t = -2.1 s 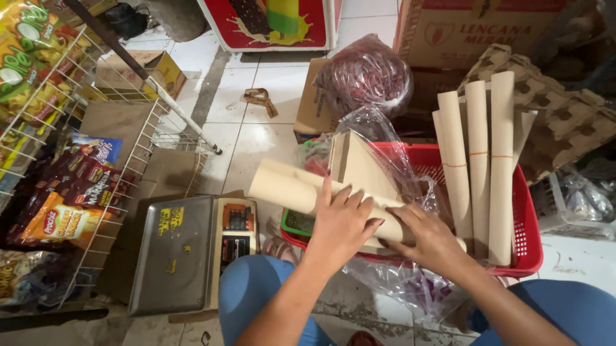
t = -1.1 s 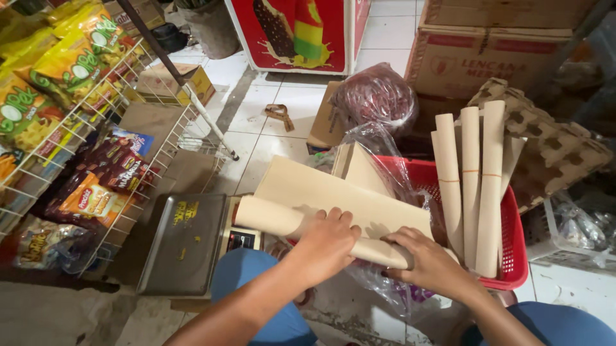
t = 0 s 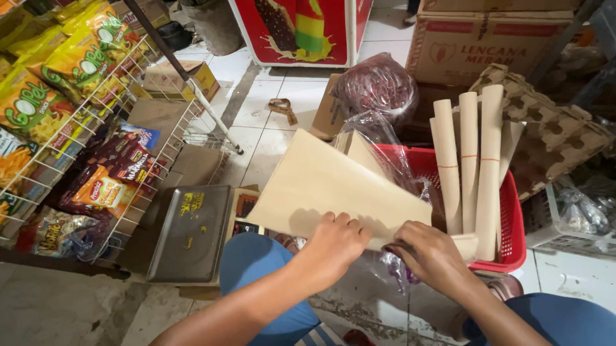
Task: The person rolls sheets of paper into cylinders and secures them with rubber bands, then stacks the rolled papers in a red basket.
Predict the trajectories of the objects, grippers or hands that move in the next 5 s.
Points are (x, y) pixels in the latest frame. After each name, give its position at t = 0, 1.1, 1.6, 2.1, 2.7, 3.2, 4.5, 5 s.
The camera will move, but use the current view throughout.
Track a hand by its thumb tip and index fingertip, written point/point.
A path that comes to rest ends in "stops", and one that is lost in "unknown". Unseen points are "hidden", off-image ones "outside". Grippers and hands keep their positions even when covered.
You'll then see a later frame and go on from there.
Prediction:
tan paper sheets: (346, 199) (345, 199) (357, 200) (360, 202) (356, 207) (365, 214) (359, 220) (357, 222)
left hand: (349, 249)/(354, 239) (342, 226)/(335, 222) (338, 226)/(325, 221) (347, 235)/(348, 226) (356, 243)/(351, 234) (354, 245)/(358, 226) (343, 234)/(343, 230) (342, 234)/(345, 229)
right hand: (391, 250)/(400, 244) (399, 242)/(393, 235) (375, 260)/(373, 233) (384, 249)/(375, 230) (386, 249)/(379, 232) (387, 237)/(382, 232) (379, 263)/(382, 232) (383, 260)/(380, 228)

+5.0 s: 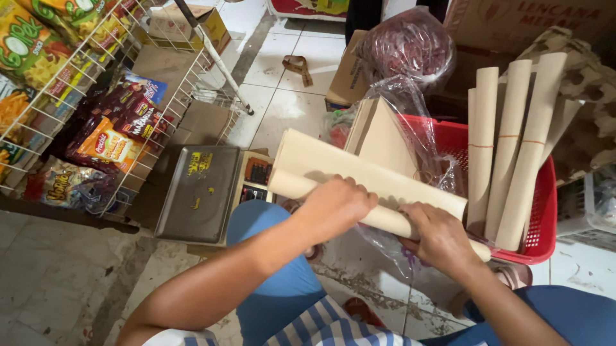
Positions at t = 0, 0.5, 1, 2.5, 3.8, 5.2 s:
tan paper sheets: (375, 197) (374, 195) (372, 200) (379, 178) (356, 189) (415, 228)
thin orange rubber band: hidden hidden hidden hidden (418, 173) (478, 183)
left hand: (359, 209)/(362, 203) (353, 205)/(356, 197) (357, 198)/(368, 188) (368, 122)/(366, 121) (362, 141)/(368, 135) (441, 219)/(445, 213)
right hand: (399, 240)/(400, 206) (404, 235)/(405, 203) (401, 238)/(399, 208) (388, 227)/(390, 196) (422, 176)/(419, 168) (469, 177)/(485, 131)

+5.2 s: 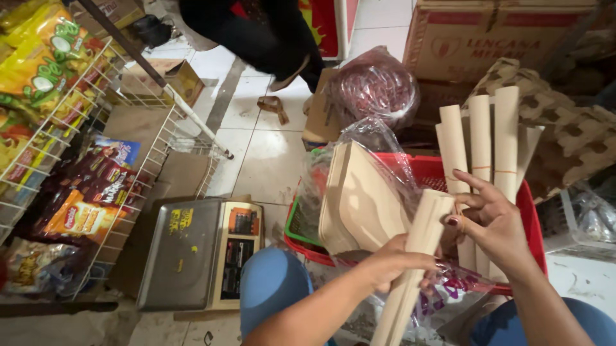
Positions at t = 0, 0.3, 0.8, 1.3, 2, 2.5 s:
tan paper sheets: (409, 274) (430, 281) (421, 283) (424, 286) (394, 272) (411, 269)
thin orange rubber band: (462, 224) (471, 223) (450, 237) (474, 224) (464, 230) (458, 233)
left hand: (433, 263)/(436, 254) (451, 278)/(453, 267) (445, 275)/(445, 265) (451, 281)/(452, 270) (412, 251)/(415, 238) (430, 274)/(429, 244)
right hand: (452, 219)/(458, 172) (454, 218)/(454, 176) (432, 240)/(439, 197) (453, 226)/(455, 177) (479, 317)/(439, 300) (443, 239)/(436, 209)

